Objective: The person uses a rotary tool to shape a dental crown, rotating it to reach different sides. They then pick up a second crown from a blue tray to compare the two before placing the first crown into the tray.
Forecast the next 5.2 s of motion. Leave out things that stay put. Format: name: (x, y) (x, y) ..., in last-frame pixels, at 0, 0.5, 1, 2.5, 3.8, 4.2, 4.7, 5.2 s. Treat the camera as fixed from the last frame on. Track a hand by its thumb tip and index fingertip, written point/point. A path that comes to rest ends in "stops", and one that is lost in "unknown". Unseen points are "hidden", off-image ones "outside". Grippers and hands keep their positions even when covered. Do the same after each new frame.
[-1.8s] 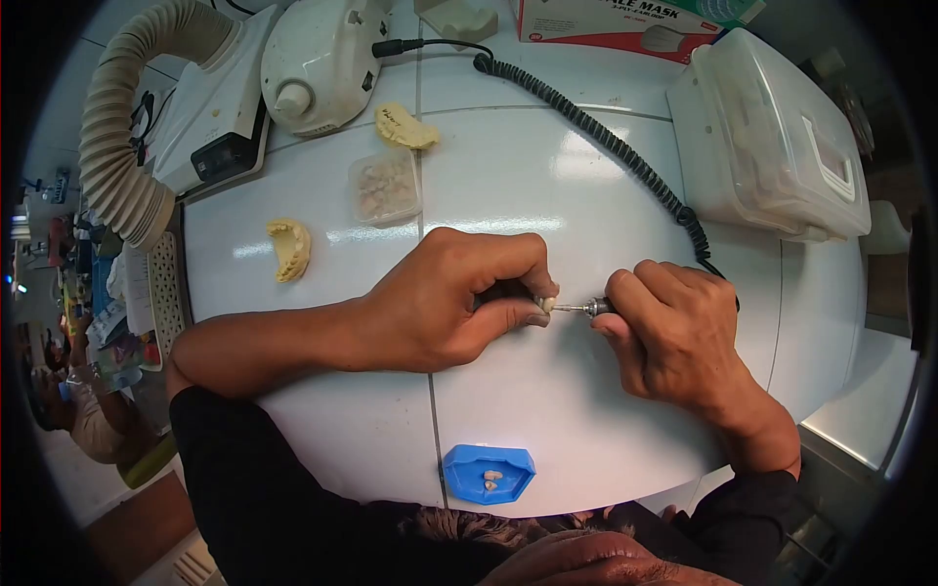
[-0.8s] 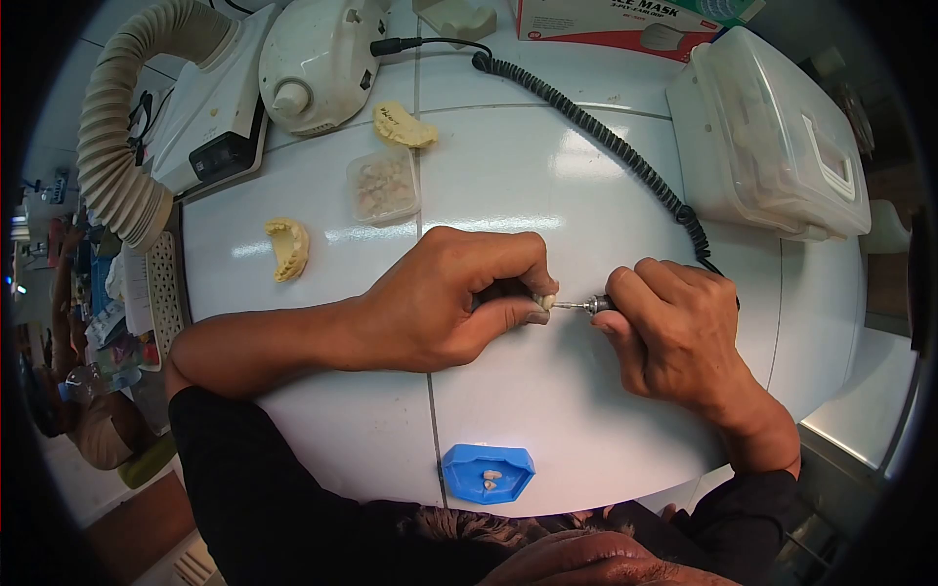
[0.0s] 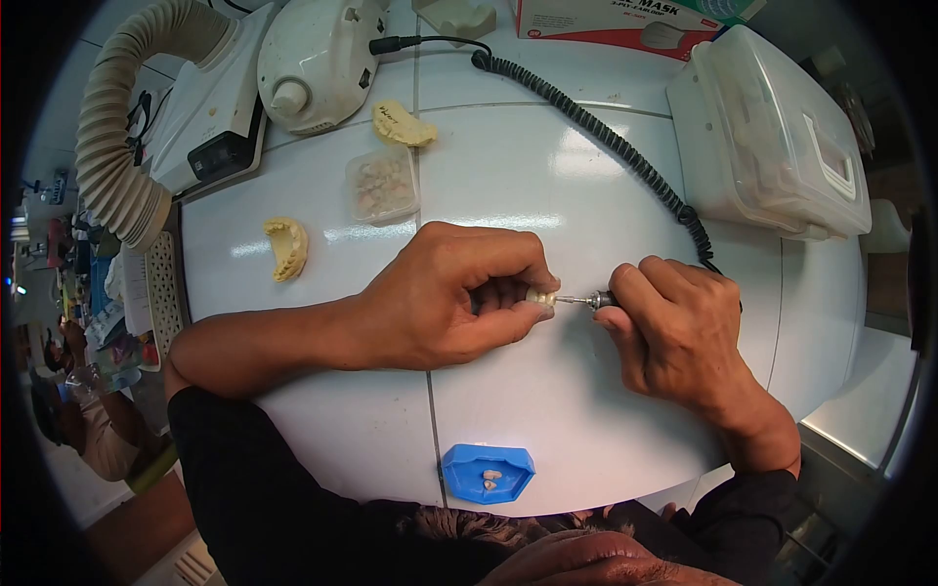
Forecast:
left hand: (528, 317)/(537, 296) (528, 318)/(535, 297) (528, 318)/(534, 296) (530, 320)/(538, 296) (527, 307)/(539, 291) (524, 304)/(533, 287) (525, 296)/(540, 281) (531, 304)/(541, 284)

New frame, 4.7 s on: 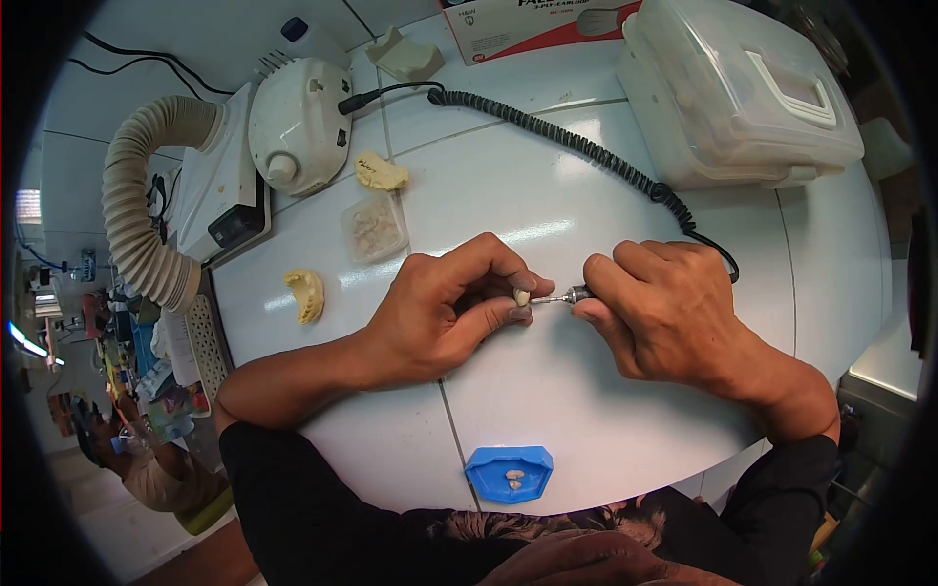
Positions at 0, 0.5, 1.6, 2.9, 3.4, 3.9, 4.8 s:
small ivory dental crown: (522, 297) (524, 300) (525, 302) (525, 303) (525, 304) (525, 304) (518, 269)
corded rotary dental handpiece: (579, 294) hidden hidden (576, 297) (575, 297) (577, 298) (583, 244)
left hand: (511, 303)/(521, 287) (516, 309)/(522, 289) (518, 312)/(523, 295) (511, 313)/(518, 301) (512, 313)/(517, 301) (516, 315)/(518, 302) (521, 283)/(509, 260)

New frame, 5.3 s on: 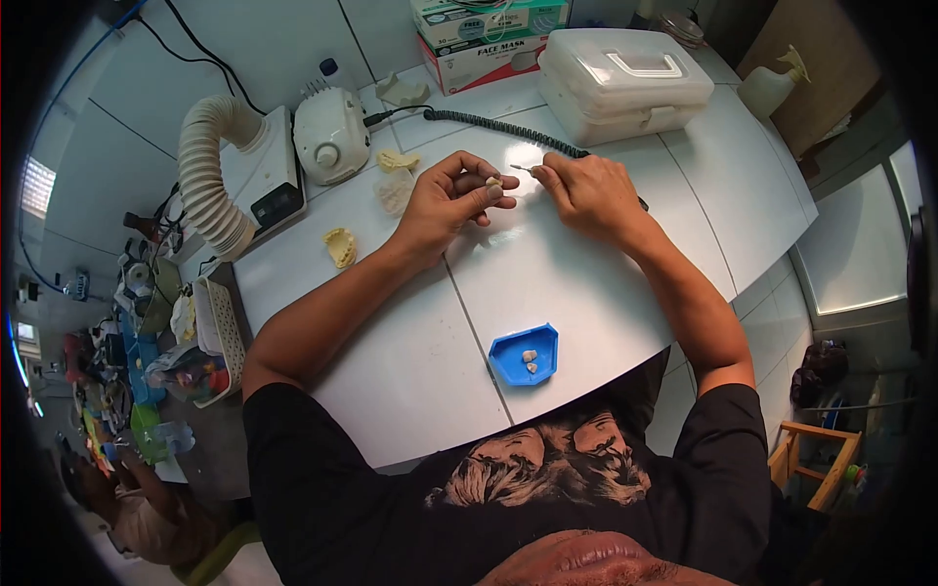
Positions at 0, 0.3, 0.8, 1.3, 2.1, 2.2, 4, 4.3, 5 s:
small ivory dental crown: (492, 182) (494, 180) (491, 180) (500, 194) (503, 205) stops
corded rotary dental handpiece: (538, 171) (537, 171) (532, 169) (536, 192) (537, 202) stops
left hand: (496, 188)/(492, 177) (496, 187)/(490, 175) (493, 189)/(492, 181) (493, 198)/(496, 195) (500, 208)/(498, 210) stops
right hand: (539, 170)/(551, 180) (538, 171)/(552, 182) (534, 166)/(549, 180) (533, 194)/(556, 195) (533, 204)/(559, 204) stops

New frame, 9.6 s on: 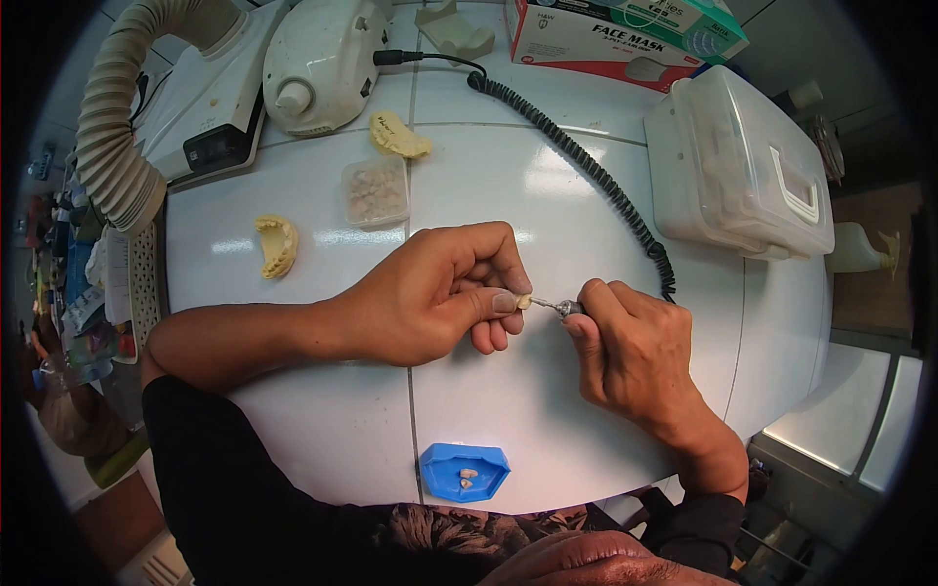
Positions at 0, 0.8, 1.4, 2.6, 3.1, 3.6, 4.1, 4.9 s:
corded rotary dental handpiece: (566, 314) (568, 311) (570, 309) (568, 309) (568, 312) (568, 309) (580, 299) (572, 306)

